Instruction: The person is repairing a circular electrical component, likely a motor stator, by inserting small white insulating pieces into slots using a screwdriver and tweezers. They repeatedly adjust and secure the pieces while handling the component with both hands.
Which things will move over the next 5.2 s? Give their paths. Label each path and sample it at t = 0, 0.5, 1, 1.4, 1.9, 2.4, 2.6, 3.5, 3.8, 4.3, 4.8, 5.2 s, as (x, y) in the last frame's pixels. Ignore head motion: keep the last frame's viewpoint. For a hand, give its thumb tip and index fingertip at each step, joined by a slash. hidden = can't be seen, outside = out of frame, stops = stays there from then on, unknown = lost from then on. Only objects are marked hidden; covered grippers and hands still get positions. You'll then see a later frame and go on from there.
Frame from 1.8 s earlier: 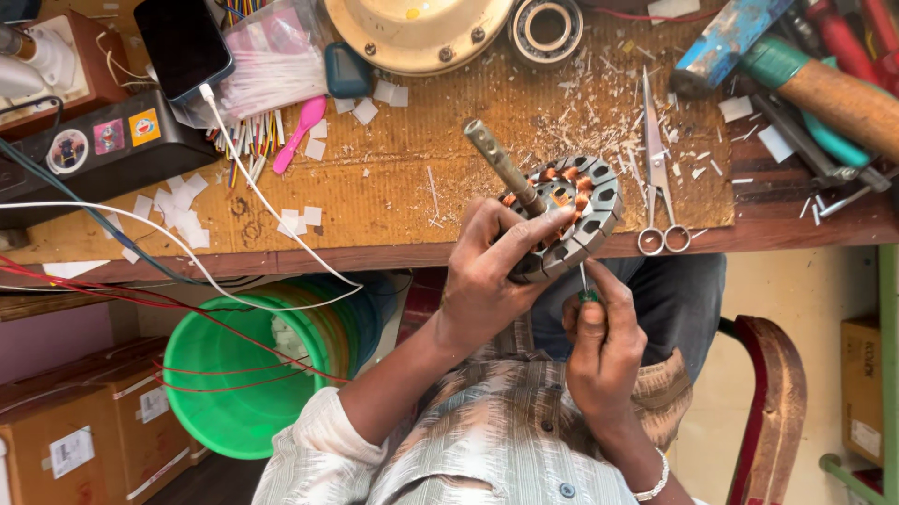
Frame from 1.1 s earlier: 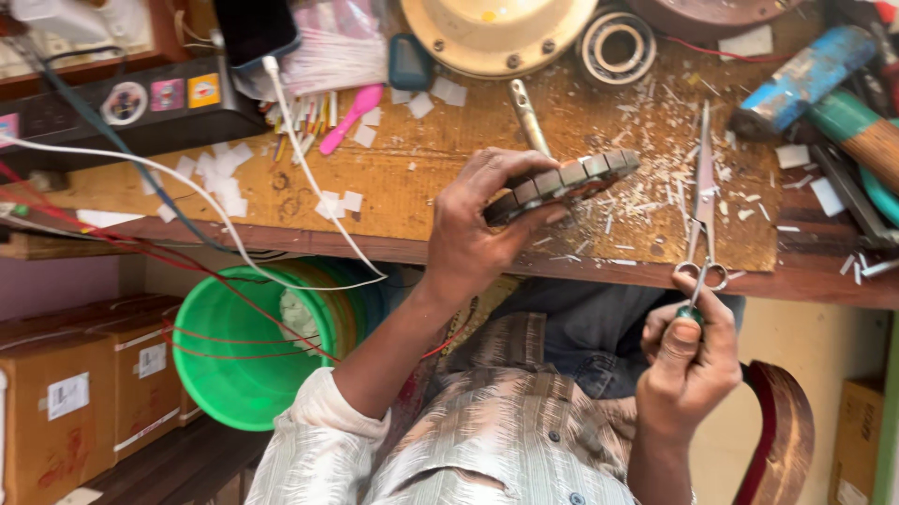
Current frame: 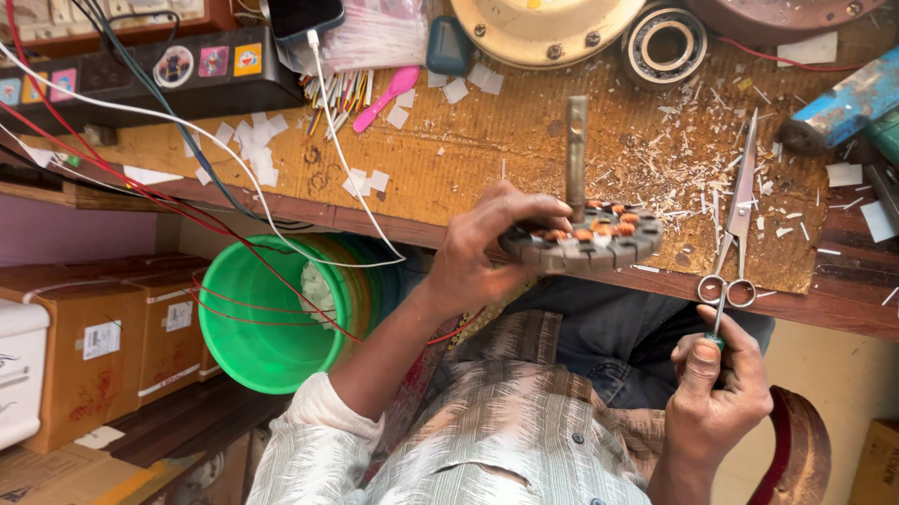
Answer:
round motor stator with shaft: (580, 236) (580, 251) (591, 213) (600, 192) (598, 196) (618, 219) (618, 225) (636, 226) (635, 224) (629, 226) (589, 199) (595, 232)
green-handled screwdriver: (714, 338) (708, 339) (694, 334) (670, 292) (656, 270) (657, 284) (650, 299) (652, 315) (657, 326) (653, 334) (691, 317) (707, 284)
left hand: (555, 263)/(561, 209) (562, 292)/(567, 259) (587, 240)/(585, 191) (617, 221)/(611, 150) (613, 227)/(589, 154) (624, 264)/(613, 199) (630, 281)/(617, 216) (637, 286)/(637, 250) (628, 280)/(640, 260) (629, 272)/(632, 262) (572, 224)/(584, 166) (561, 246)/(578, 217)
right hand: (698, 331)/(705, 314) (694, 336)/(703, 314) (686, 344)/(692, 303) (650, 292)/(671, 257) (644, 266)/(656, 232) (645, 281)/(660, 252) (645, 297)/(663, 273) (658, 318)/(676, 286) (661, 332)/(670, 297) (654, 337)/(661, 301) (680, 322)/(683, 287) (667, 291)/(709, 241)

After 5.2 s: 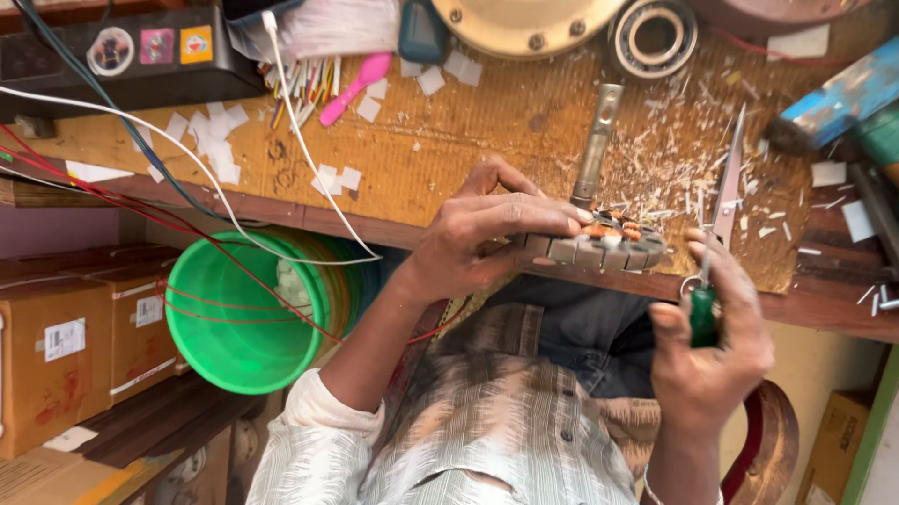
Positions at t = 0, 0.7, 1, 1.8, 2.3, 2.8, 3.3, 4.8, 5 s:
round motor stator with shaft: (587, 244) (573, 261) (577, 257) (541, 213) (595, 256) (591, 232) (625, 244) (619, 228) (613, 226)
green-handled screwdriver: (702, 300) (661, 304) (658, 307) (553, 303) (779, 376) (655, 97) (785, 160) (685, 257) (683, 252)
left hand: (551, 258)/(569, 230) (538, 294)/(552, 259) (544, 293)/(556, 262) (551, 271)/(506, 192) (575, 270)/(627, 226) (584, 258)/(616, 199) (614, 263)/(641, 215) (622, 250)/(626, 213) (619, 248)/(606, 216)
right hand: (662, 308)/(704, 253) (627, 306)/(652, 277) (624, 309)/(651, 279) (529, 302)/(548, 280) (823, 388)/(758, 345) (676, 73)/(638, 83) (848, 153)/(770, 144) (686, 265)/(669, 226) (686, 260)/(666, 225)

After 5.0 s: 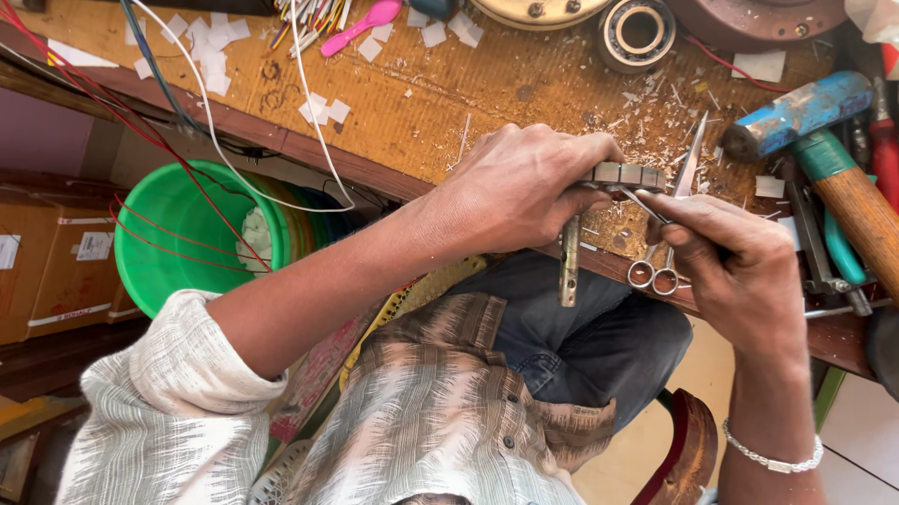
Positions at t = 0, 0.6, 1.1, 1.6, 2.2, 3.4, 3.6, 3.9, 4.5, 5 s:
round motor stator with shaft: (601, 178) (595, 172) (610, 176) (601, 201) (596, 204) (538, 108) (533, 102) (527, 101) (540, 89) (539, 91)
green-handled screwdriver: (660, 219) (668, 202) (748, 278) (722, 151) (640, 97) stops
small white insulating piece: hidden hidden hidden hidden hidden hidden hidden hidden (815, 213) (808, 246)
left hand: (603, 201)/(596, 168) (592, 196)/(590, 163) (601, 200)/(617, 160) (591, 230)/(618, 183) (569, 244)/(605, 195) (515, 152)/(545, 86) (518, 141)/(549, 79) (520, 143)/(542, 79) (523, 146)/(563, 68) (514, 141)/(560, 72)
right hand: (662, 228)/(649, 191) (673, 217)/(661, 183) (764, 264)/(751, 241) (758, 164)/(781, 133) (707, 271)/(712, 264) (787, 187)/(807, 166) (797, 180)/(792, 173) (780, 187)/(792, 182) (811, 225)/(822, 220) (810, 258)/(808, 262)

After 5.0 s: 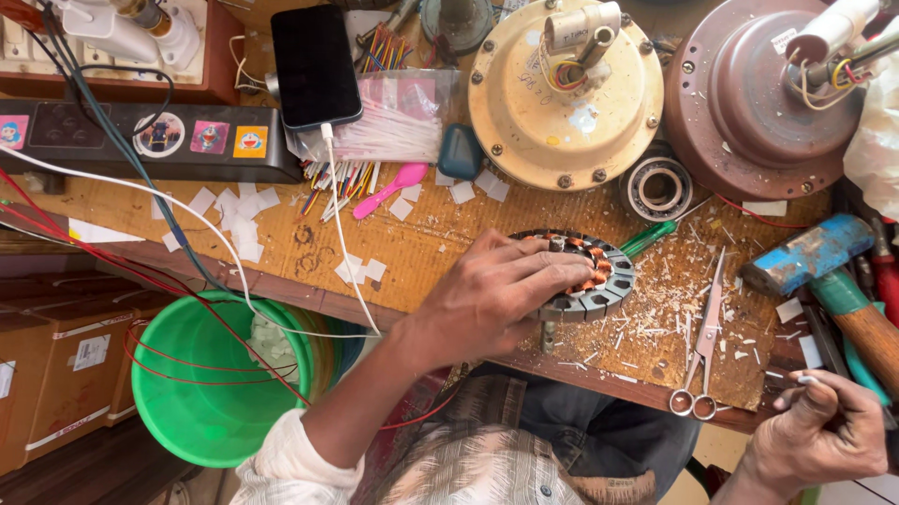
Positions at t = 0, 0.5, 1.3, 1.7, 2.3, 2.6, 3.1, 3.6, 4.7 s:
round motor stator with shaft: (567, 276) (540, 276) (550, 364) (590, 378) (598, 361) (588, 349) (601, 345) (611, 346) (614, 349)
small white insulating piece: (806, 379) (822, 386) (686, 400) (623, 408) (601, 375) (591, 380) (633, 351) (619, 362) hidden
left hand: (543, 313)/(589, 271) (526, 315)/(506, 262) (535, 356)/(550, 322) (563, 375)/(579, 345) (588, 373)/(623, 331) (572, 362)/(597, 329) (592, 356)/(615, 328) (592, 358)/(608, 332) (594, 361)/(607, 332)
right hand: (811, 398)/(806, 388) (816, 380)/(833, 383) (703, 392)/(710, 390) (631, 395)/(649, 410) (605, 376)/(631, 377) (593, 390)/(619, 382) (635, 352)/(655, 363) (626, 369)/(629, 372) (639, 366)/(636, 372)

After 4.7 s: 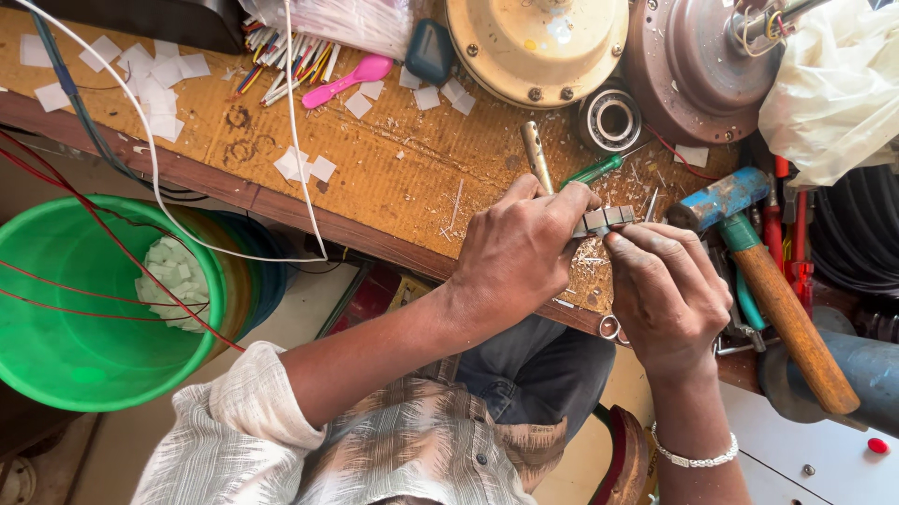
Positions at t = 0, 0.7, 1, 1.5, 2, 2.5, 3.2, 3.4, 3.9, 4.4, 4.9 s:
round motor stator with shaft: (593, 222) (596, 218) (591, 217) (587, 231) (584, 248) (570, 284) (567, 284) (575, 276) (590, 252) (590, 244) (596, 239)
left hand: (570, 238)/(589, 203) (572, 233)/(588, 201) (572, 232)/(580, 202) (567, 246)/(578, 216) (558, 256)/(590, 229) (563, 330)/(573, 252) (556, 299)/(562, 272) (562, 285)/(579, 253) (573, 272)/(607, 226) (583, 263)/(607, 226) (591, 258)/(622, 212)
right hand: (612, 239)/(615, 236) (617, 246)/(616, 230) (603, 242)/(603, 228) (600, 246)/(605, 246) (592, 257)/(619, 252) (572, 295)/(596, 243) (566, 300)/(594, 263) (578, 285)/(606, 246) (584, 263)/(616, 220) (611, 258)/(618, 220) (666, 259)/(668, 230)

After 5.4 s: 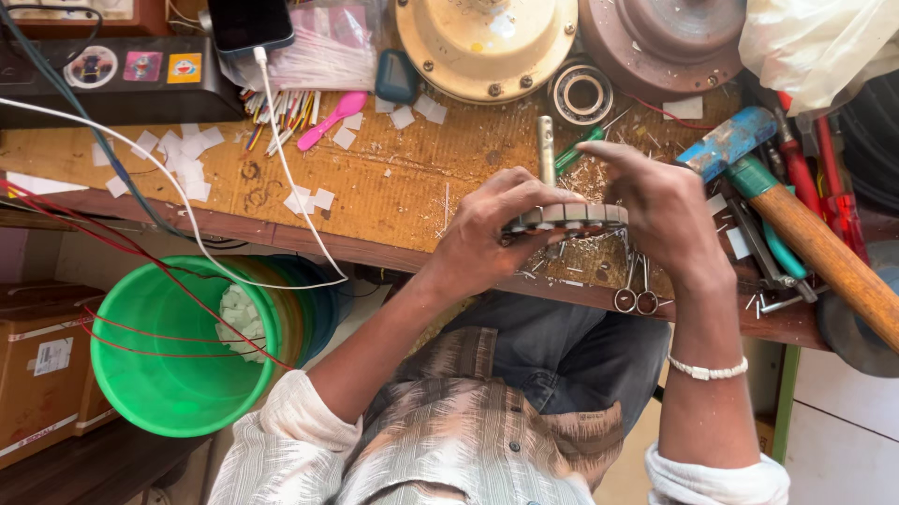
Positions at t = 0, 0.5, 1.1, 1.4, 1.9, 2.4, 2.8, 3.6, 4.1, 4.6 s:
round motor stator with shaft: (565, 219) (550, 204) (548, 188) (563, 189) (595, 257) (598, 266) (594, 265) (550, 192) stops
green-handled screwdriver: (580, 149) (640, 143) (640, 184) stops
small white insulating piece: hidden hidden hidden hidden hidden hidden hidden (592, 309) (589, 334) (582, 318)
left hand: (561, 241)/(577, 199) (550, 224)/(557, 171) (557, 182)/(540, 146) (562, 190)/(559, 146) (581, 300)/(594, 245) (579, 304)/(606, 290) (580, 303)/(587, 263) (578, 328)/(576, 290) (579, 346)/(584, 336) (564, 330)/(566, 322)
right hand: (617, 175)/(590, 140) (647, 164)/(667, 136) (652, 209)/(649, 197) (613, 214)/(609, 199) (621, 285)/(625, 278) (632, 305)/(615, 291) (627, 297)/(612, 290) (612, 324)/(613, 310) (592, 339)/(589, 322) (580, 325)/(595, 319)

